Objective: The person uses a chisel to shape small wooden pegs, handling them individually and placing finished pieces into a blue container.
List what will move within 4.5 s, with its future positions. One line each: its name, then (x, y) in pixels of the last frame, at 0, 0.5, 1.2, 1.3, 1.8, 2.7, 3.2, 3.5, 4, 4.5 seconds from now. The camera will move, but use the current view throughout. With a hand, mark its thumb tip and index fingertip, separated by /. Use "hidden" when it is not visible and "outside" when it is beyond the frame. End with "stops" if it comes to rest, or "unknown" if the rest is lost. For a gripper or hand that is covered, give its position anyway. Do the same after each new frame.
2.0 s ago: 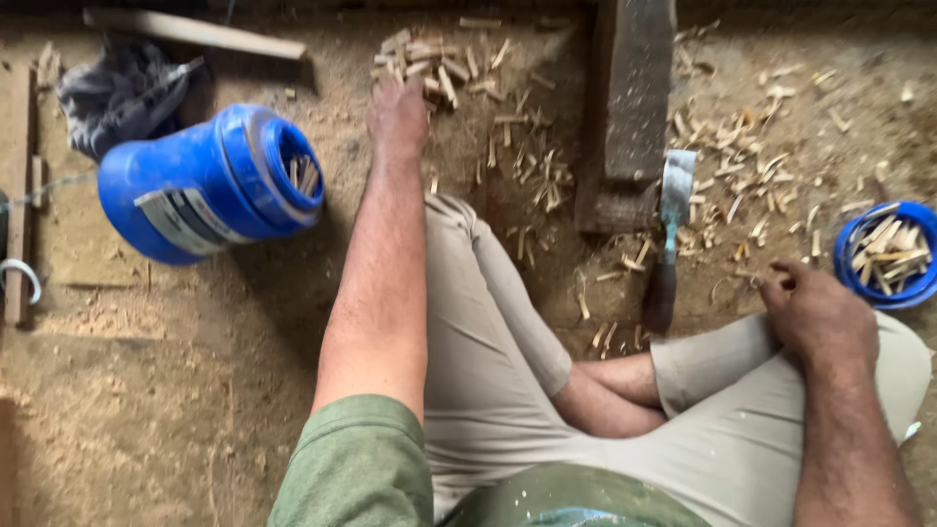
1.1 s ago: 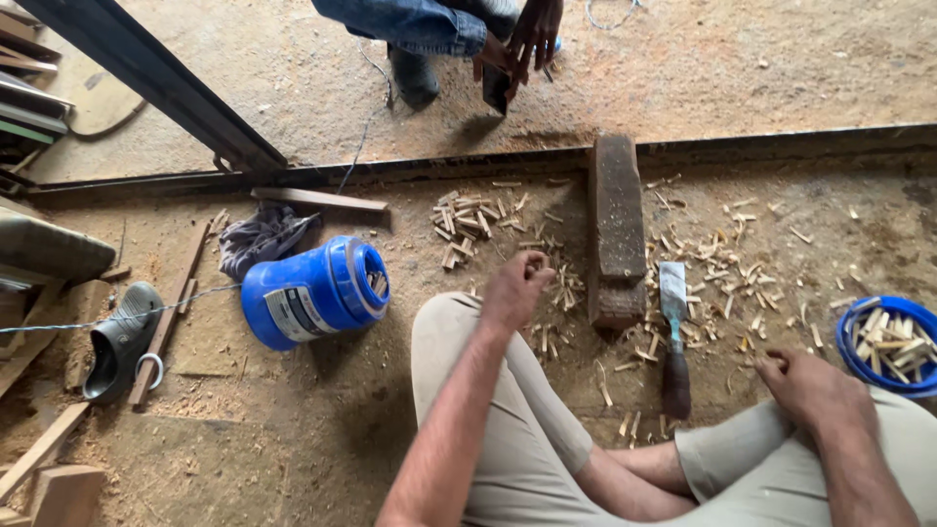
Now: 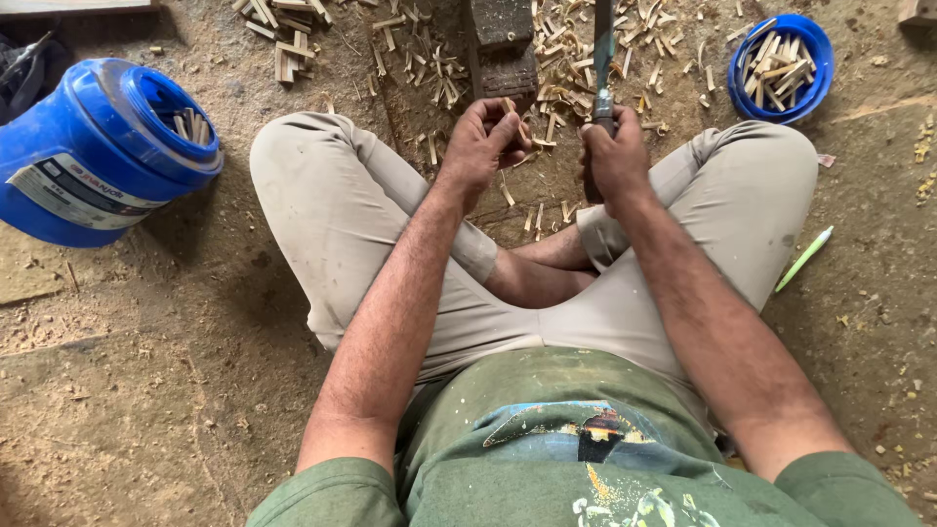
wide chisel with teal blade and dark wooden handle: (603, 88) (609, 166) (613, 149) (631, 129) (614, 134) (587, 166) (554, 195) (554, 193) (552, 193) (543, 177)
small pale wooden peg: (514, 114) (503, 81) (514, 88) (511, 84) (505, 74) (511, 94) (515, 106) stops
left hand: (510, 113)/(512, 107) (502, 81)/(490, 78) (515, 106)/(499, 105) (515, 102)/(499, 103) (519, 88)/(497, 90) (516, 78)/(495, 85) (535, 129)/(531, 154) (543, 129)/(533, 151) (544, 131)/(533, 150) (552, 122)/(485, 102)
right hand: (591, 129)/(596, 118) (581, 203)/(587, 194) (585, 205)/(595, 181) (596, 206)/(601, 168) (584, 205)/(602, 180) (580, 236)/(585, 214) (575, 254)/(580, 219) (572, 251)/(577, 211) (572, 248)/(576, 210) (569, 241)/(578, 206)

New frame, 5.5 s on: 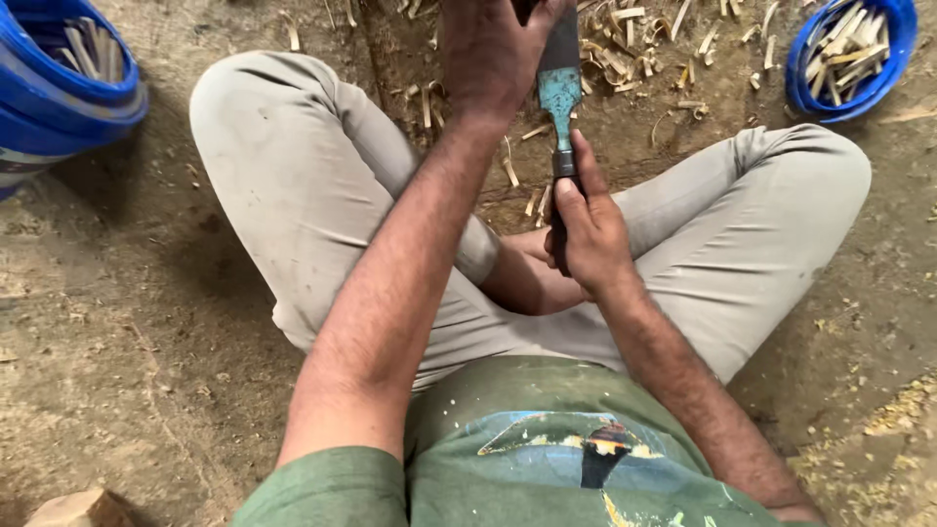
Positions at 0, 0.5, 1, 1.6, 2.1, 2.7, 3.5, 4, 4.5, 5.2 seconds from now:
wide chisel with teal blade and dark wooden handle: (564, 139) (608, 171) (560, 186) (557, 156) (622, 147) (623, 142) (611, 150) (559, 186) (554, 188) (552, 177)
left hand: (558, 3)/outside (516, 17)/outside (577, 82)/(486, 13) (579, 44)/outside (547, 38)/outside (492, 16)/outside (529, 19)/(504, 22) (566, 70)/(488, 7) (564, 79)/(485, 19) (570, 67)/(497, 19)
right hand: (559, 184)/(576, 130) (610, 221)/(630, 169) (566, 240)/(576, 188) (560, 201)/(574, 149) (627, 205)/(624, 154) (634, 184)/(637, 147) (618, 189)/(625, 150) (575, 236)/(582, 185) (564, 239)/(571, 187) (557, 222)/(564, 170)

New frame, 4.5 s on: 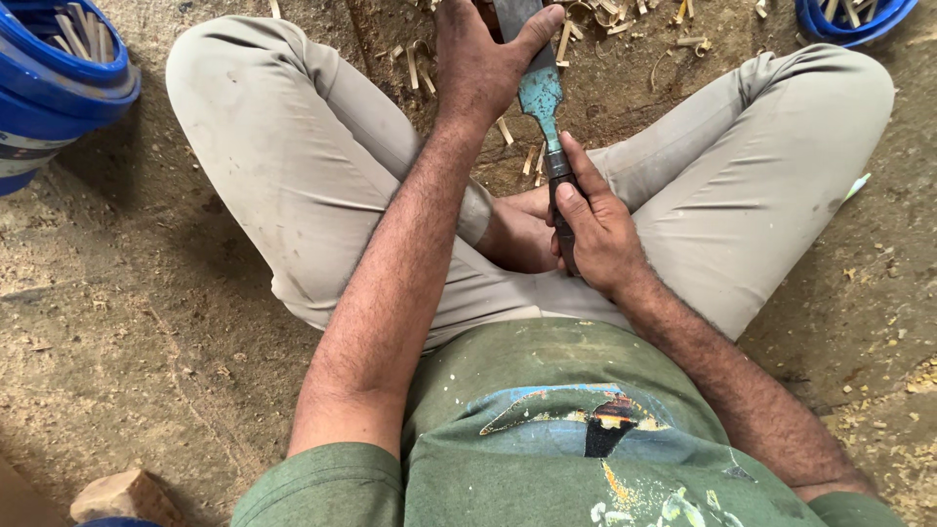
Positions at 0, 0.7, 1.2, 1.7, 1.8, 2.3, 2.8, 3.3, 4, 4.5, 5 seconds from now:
wide chisel with teal blade and dark wooden handle: (552, 141) (549, 129) (534, 78) (569, 136) (557, 142) (550, 118) (534, 67) (616, 46) (623, 30) (643, 42) (552, 150)
left hand: (553, 24)/outside (558, 10)/outside outside (544, 8)/outside (555, 20)/outside outside outside outside outside outside (540, 28)/(459, 2)
right hand: (562, 190)/(567, 135) (554, 173)/(559, 119) (543, 118)/(549, 61) (591, 179)/(596, 126) (577, 191)/(579, 137) (560, 159)/(562, 110) (547, 99)/(550, 43) (610, 113)/(641, 40) (608, 91)/(650, 23) (605, 110)/(649, 57) (574, 202)/(577, 153)

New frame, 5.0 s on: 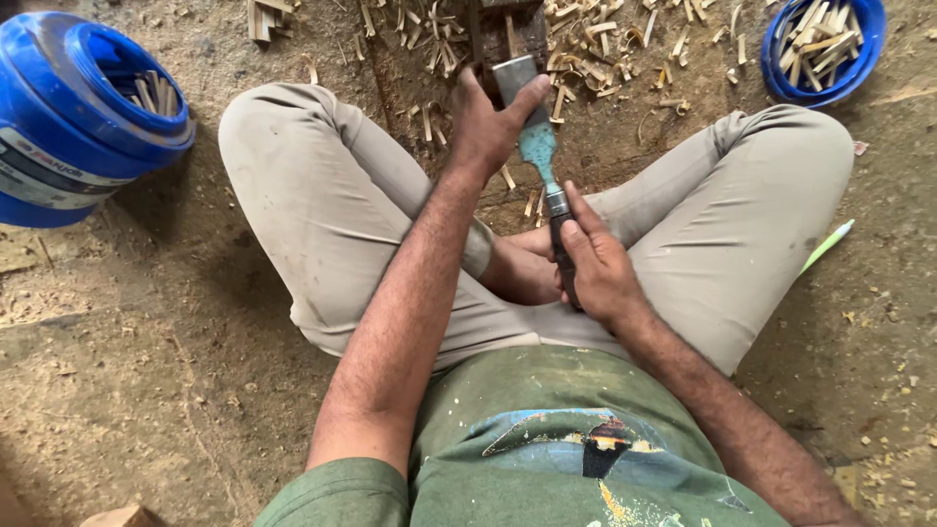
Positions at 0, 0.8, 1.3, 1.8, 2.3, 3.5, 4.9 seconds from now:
wide chisel with teal blade and dark wooden handle: (550, 183) (534, 137) (610, 116) (700, 107) (704, 95) (764, 50) (750, 22)
small pale wooden peg: (509, 35) hidden hidden hidden hidden hidden (630, 128)
left hand: (538, 81)/(471, 64) (537, 26)/outside (477, 26)/(434, 19) (577, 82)/(570, 68) (582, 26)/(570, 7) (572, 102)/(581, 80) (642, 93)/(638, 102)
right hand: (570, 226)/(573, 185) (543, 174)/(546, 131) (611, 168)/(614, 121) (686, 155)/(704, 113) (696, 134)/(711, 110) (698, 111)/(758, 71) (672, 94)/(750, 40)

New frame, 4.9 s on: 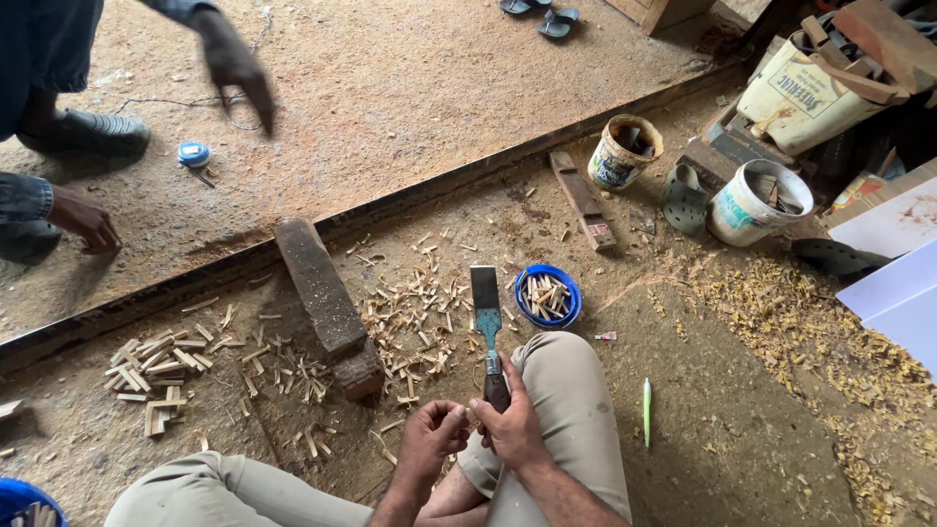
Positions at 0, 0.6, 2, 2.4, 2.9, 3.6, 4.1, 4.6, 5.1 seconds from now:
wide chisel with teal blade and dark wooden handle: (490, 347) (504, 344) (440, 452) (439, 450) (432, 441) (426, 420) (431, 451) (426, 438) (474, 378)
small pale wooden peg: (471, 429) (479, 414) (380, 369) stops
left hand: (460, 407)/(463, 412) (479, 417)/(479, 412) (410, 386)/(365, 396) (414, 386)/(362, 398) (412, 374)/(355, 386) (370, 374)/(329, 388) (405, 387)/(355, 397) (408, 370)/(353, 378) (350, 377)/(339, 372)
right hand: (472, 403)/(500, 352) (487, 388)/(509, 349) (460, 481)/(450, 446) (456, 478)/(448, 444) (447, 467)/(440, 434) (452, 430)/(442, 412) (451, 472)/(443, 442) (436, 454)/(429, 428) (477, 407)/(477, 399)

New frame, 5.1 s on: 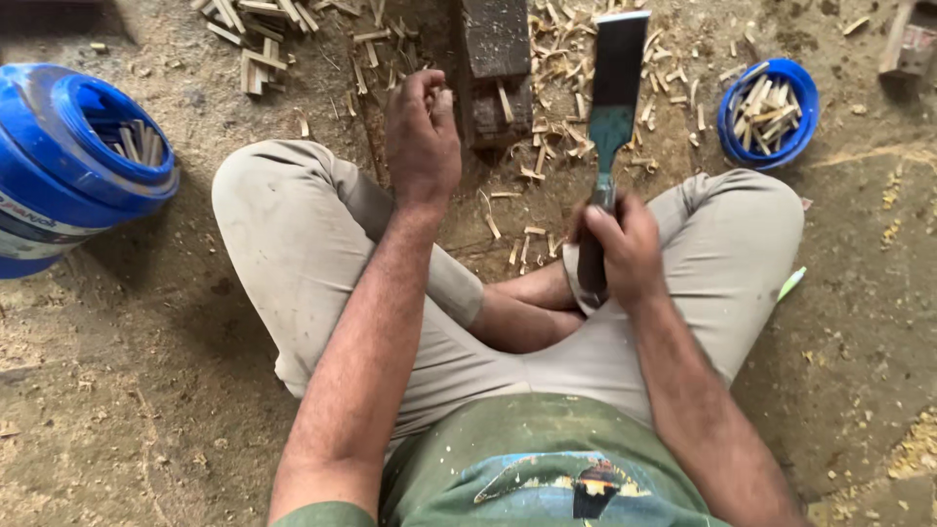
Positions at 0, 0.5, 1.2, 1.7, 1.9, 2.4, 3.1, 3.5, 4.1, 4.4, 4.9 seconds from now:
wide chisel with teal blade and dark wooden handle: (605, 168) (560, 113) (572, 112) stops
small pale wooden peg: (505, 102) (515, 113) (529, 127) (535, 145) (525, 149) (531, 146) (543, 131) (533, 129) (540, 139) stops
left hand: (448, 86)/(432, 70) (499, 89)/(512, 67) (528, 130)/(526, 123) (526, 141)/(522, 131) (519, 134)/(513, 124) (528, 136)/(532, 138) (537, 129)/(538, 121) (525, 126)/(532, 116) (537, 138)/(536, 129) stops
right hand: (589, 205)/(587, 193) (551, 138)/(581, 115) (540, 123)/(525, 131) (546, 142)/(536, 151) (531, 154)/(523, 163) (535, 152)/(526, 158) (548, 137)/(531, 147) (538, 150)/(531, 145) (540, 150)/(528, 149) (539, 152)/(525, 152) (538, 146)/(538, 148)

